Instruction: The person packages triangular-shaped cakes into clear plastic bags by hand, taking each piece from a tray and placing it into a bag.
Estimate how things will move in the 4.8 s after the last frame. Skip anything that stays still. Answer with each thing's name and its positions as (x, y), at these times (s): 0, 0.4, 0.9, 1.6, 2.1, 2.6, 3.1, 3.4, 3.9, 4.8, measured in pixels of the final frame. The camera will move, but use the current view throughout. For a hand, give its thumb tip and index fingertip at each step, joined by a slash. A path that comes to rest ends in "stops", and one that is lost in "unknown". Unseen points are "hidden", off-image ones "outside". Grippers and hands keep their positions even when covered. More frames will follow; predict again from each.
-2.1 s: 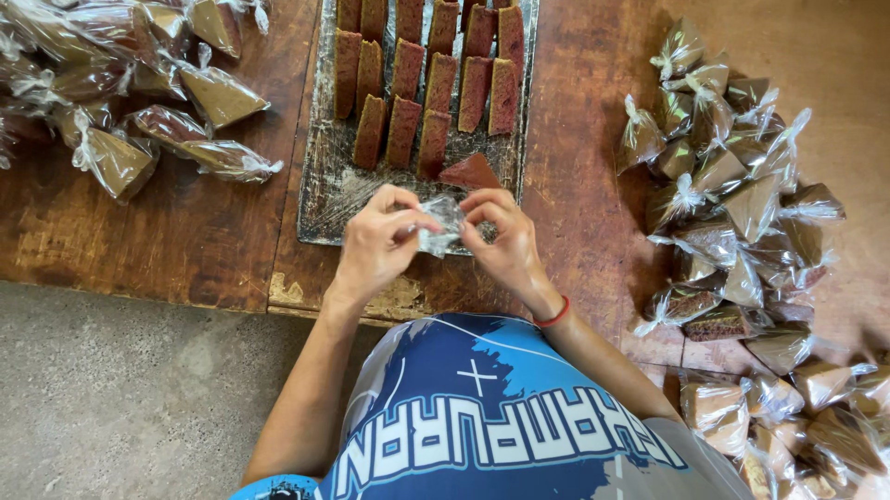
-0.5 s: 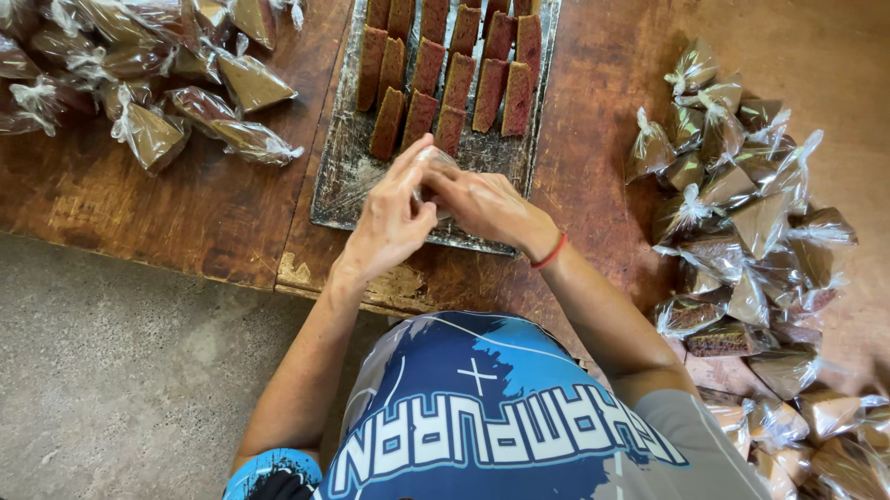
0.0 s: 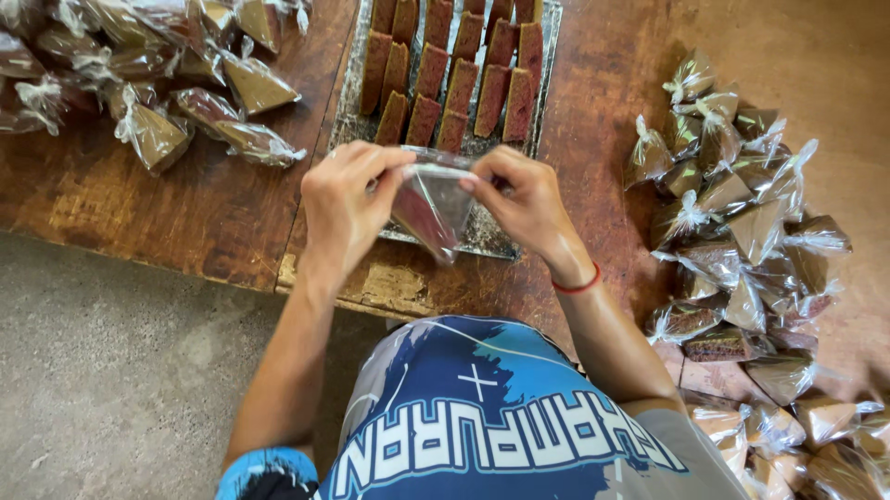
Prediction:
triangular cake slice: (423, 219) (420, 166) (458, 224) (405, 224) hidden hidden hidden hidden hidden hidden
clear plastic bag: (432, 203) (422, 163) (455, 217) (408, 215) hidden hidden hidden hidden hidden hidden
left hand: (408, 177)/(407, 167) (403, 167)/(397, 158) (435, 194)/(430, 185) (391, 201)/(393, 202) (126, 74)/(96, 53) outside outside outside outside outside
right hand: (464, 184)/(473, 182) (458, 186)/(457, 185) (442, 181)/(439, 180) (436, 218)/(433, 217) (496, 259)/(492, 251) (574, 426)/(575, 421) outside outside outside outside

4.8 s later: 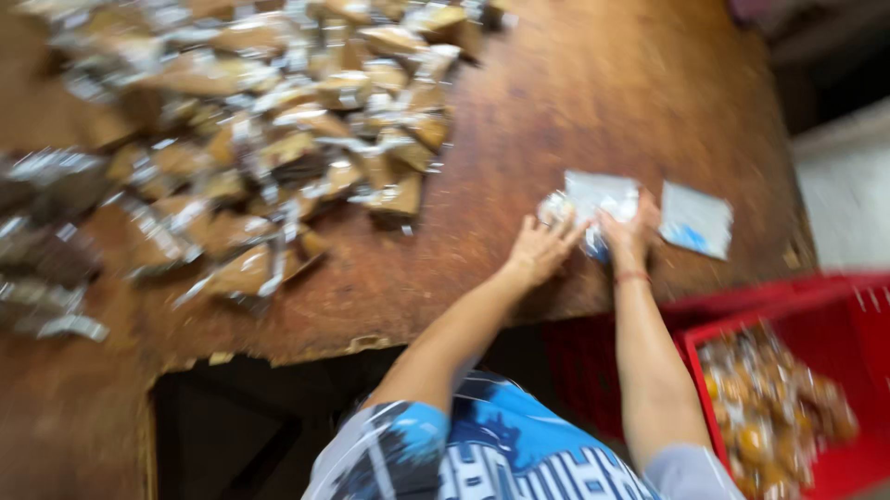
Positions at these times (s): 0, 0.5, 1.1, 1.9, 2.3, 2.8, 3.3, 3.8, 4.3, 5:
flat stack of plastic bags: (602, 199) (580, 201) outside outside outside outside outside stops
clear wrapper with blue print: (601, 211) (577, 213) (23, 261) outside (424, 84) (530, 186) hidden hidden hidden hidden
small crumpled plastic bundle: (555, 211) (334, 231) outside stops
left hand: (565, 251)/(592, 213) (337, 231)/(338, 222) (55, 316)/(28, 269) outside (2, 335)/outside outside outside outside outside outside
right hand: (594, 204)/(639, 179) (597, 197)/(611, 192) (126, 236)/(123, 204) outside (437, 58)/(443, 45) (444, 108)/(468, 71) outside outside outside outside

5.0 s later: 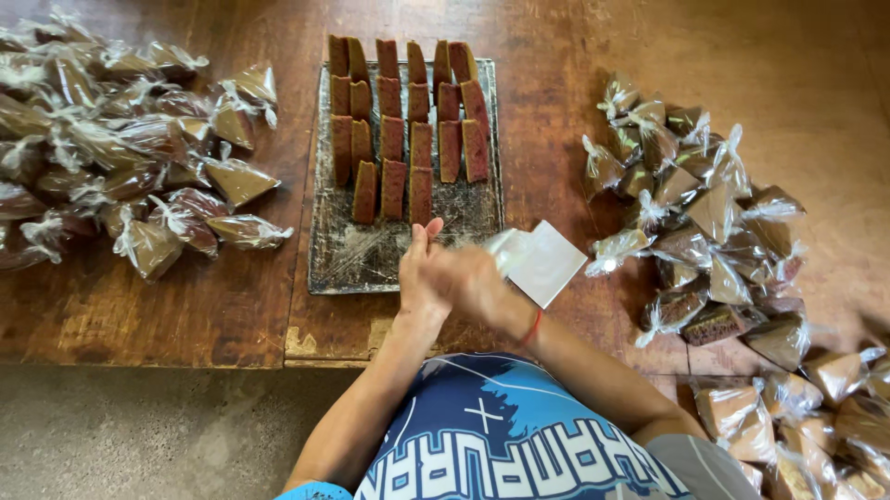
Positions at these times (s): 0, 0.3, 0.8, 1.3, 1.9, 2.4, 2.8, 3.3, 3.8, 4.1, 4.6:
triangular cake slice: (420, 194) (420, 194) (420, 194) (420, 194) (420, 194) (420, 194) (425, 165) (398, 206) (422, 228) (439, 243) (474, 276)
clear plastic bag: hidden hidden (447, 229) (447, 190) (439, 226) (382, 226) (396, 234) (393, 204) (428, 247) (407, 235) (473, 273)
handful of clear plastic bags: (494, 253) (466, 241) (462, 255) (444, 238) (447, 276) (381, 256) (375, 293) (394, 271) (415, 296) (417, 292) (420, 284)
left hand: (423, 223)/(449, 222) (413, 211)/(434, 208) (448, 209)/(447, 195) (414, 188)/(415, 176) (420, 227)/(418, 213) (363, 249)/(366, 217) (384, 234)/(379, 210) (388, 224)/(384, 169) (416, 256)/(428, 203) (400, 248)/(393, 220) (416, 267)/(410, 243)
right hand: (441, 258)/(443, 262) (427, 239)/(435, 247) (455, 183)/(451, 205) (478, 191)/(467, 203) (442, 235)/(453, 241) (416, 182)/(425, 170) (455, 179)/(460, 159) (421, 222)/(402, 214) (436, 248)/(430, 237) (445, 265)/(449, 257) (487, 255)/(474, 230)

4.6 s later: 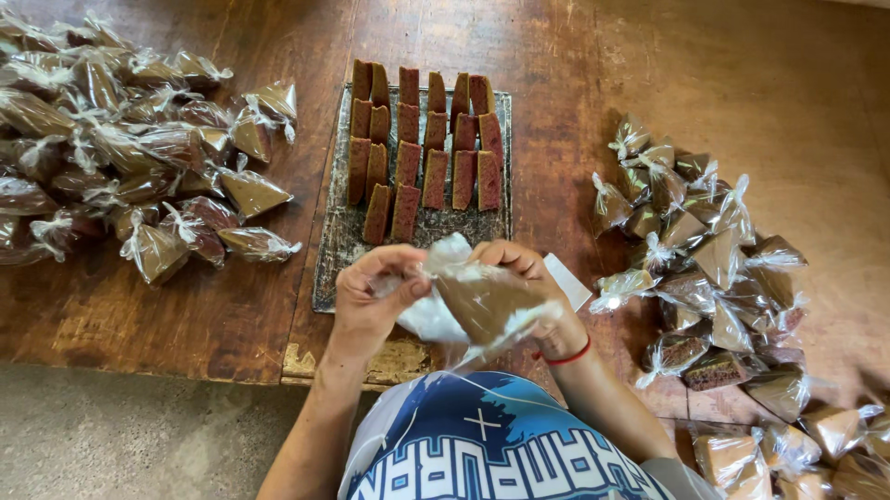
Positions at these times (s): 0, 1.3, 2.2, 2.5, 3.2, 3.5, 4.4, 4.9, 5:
triangular cake slice: (485, 304) hidden (244, 191) stops
clear plastic bag: (485, 301) (432, 300) (244, 190) stops
triangular cake slice: (405, 214) (405, 214) (405, 214) (405, 214) (405, 214) (405, 214) (392, 237) (406, 255) (411, 270)
clear plastic bag: hidden hidden hidden (455, 255) (450, 256) (400, 267) (394, 243) (413, 247) (415, 263)
handful of clear plastic bags: (431, 308) (371, 282) (369, 251) (437, 280) (440, 299) (400, 300) (394, 300) (398, 293) (399, 292)
left hand: (429, 291)/(425, 268) (441, 303)/(435, 299) (343, 232)/(327, 206) (419, 229)/(422, 219) (426, 260)/(426, 253) (382, 279)/(384, 270) (386, 251)/(389, 203) (402, 271)/(390, 219) (401, 263)/(398, 238)
right hand: (497, 286)/(485, 261) (457, 301)/(445, 300) (444, 270)/(445, 233) (483, 238)/(475, 245) (449, 266)/(471, 241) (422, 271)/(430, 273) (435, 252)/(413, 238) (439, 276)/(444, 264) (437, 277)/(445, 271)

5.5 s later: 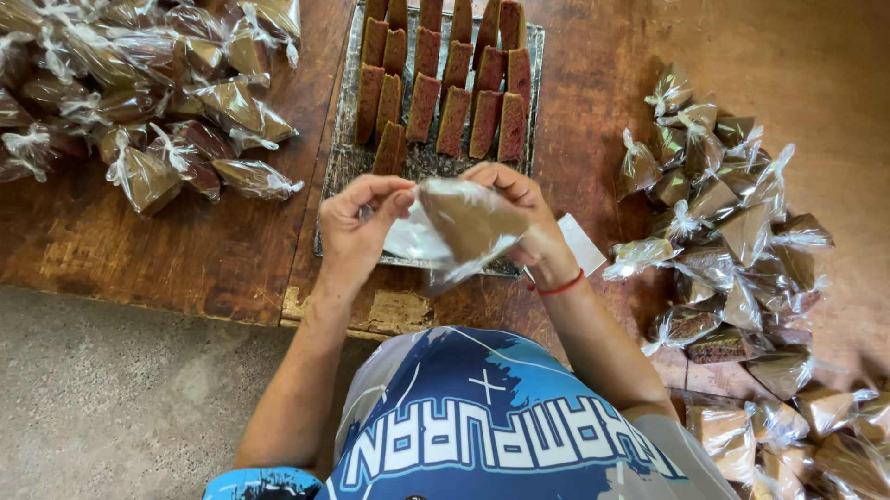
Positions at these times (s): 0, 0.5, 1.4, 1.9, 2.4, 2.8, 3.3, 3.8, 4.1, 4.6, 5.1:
triangular cake slice: (470, 225) (433, 239) (413, 243) (137, 61) (126, 66) stops
clear plastic bag: (469, 229) (433, 233) (414, 237) (138, 58) (122, 65) stops
triangular cake slice: (389, 150) (389, 150) (389, 150) (389, 150) (389, 150) (389, 150) (380, 153) (387, 176) (381, 222) (398, 246) (418, 274)
clear plastic bag: hidden hidden hidden hidden (451, 213) (422, 235) (361, 210) (385, 233) (386, 230) (416, 237) (415, 262)
handful of clear plastic bags: (413, 239) (394, 271) (385, 256) (383, 193) (424, 235) (428, 266) (342, 254) (355, 301) (385, 272) (383, 239) (392, 250)
left hand: (411, 198)/(412, 188) (433, 206)/(433, 223) (394, 208)/(391, 210) (364, 175)/(372, 143) (419, 185)/(424, 178) (408, 218)/(414, 220) (327, 223)/(349, 203) (366, 242)/(366, 220) (380, 227)/(386, 176) (423, 258)/(433, 201) (388, 235)/(389, 220)
right hand: (507, 205)/(480, 176) (435, 197)/(435, 190) (447, 228)/(450, 226) (451, 199)/(444, 190) (476, 175)/(470, 181) (426, 227)/(432, 225) (392, 177)/(396, 173) (418, 188)/(420, 152) (418, 238)/(392, 210) (440, 249)/(435, 241) (437, 260)/(440, 254)

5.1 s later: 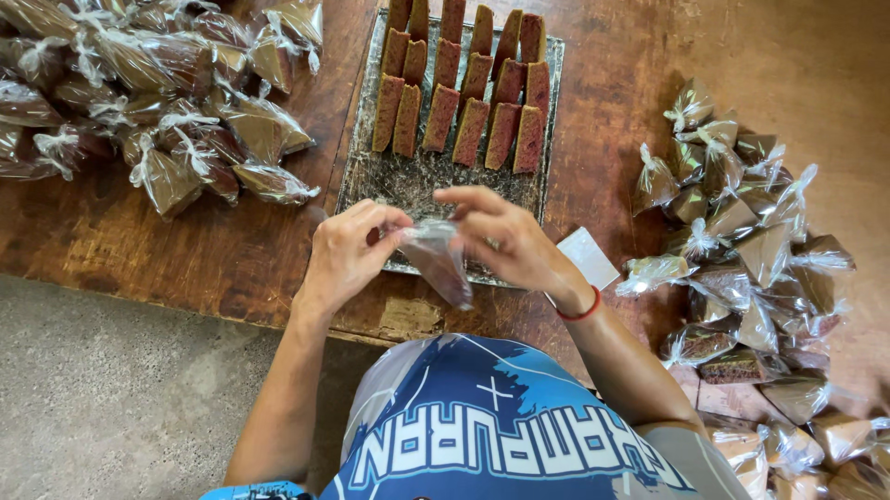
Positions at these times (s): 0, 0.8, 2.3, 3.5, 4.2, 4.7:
triangular cake slice: (441, 269) hidden (232, 87) stops
clear plastic bag: (437, 258) (441, 199) (229, 85) stops
triangular cake slice: (470, 132) (470, 132) (470, 132) (470, 132) (461, 149) hidden
clear plastic bag: hidden hidden hidden (417, 239) (388, 190) (394, 204)
handful of clear plastic bags: (410, 247) (423, 264) (332, 151) (432, 292) (374, 236) (363, 252)
left hand: (407, 231)/(408, 216) (426, 205)/(438, 208) (314, 148)/(277, 88) (394, 231)/(401, 225) (361, 194)/(375, 187) (367, 209)/(384, 165)
right hand: (456, 258)/(458, 252) (443, 235)/(439, 228) (467, 217)/(459, 189) (449, 225)/(454, 226) (474, 147)/(483, 134) (441, 233)/(422, 215)

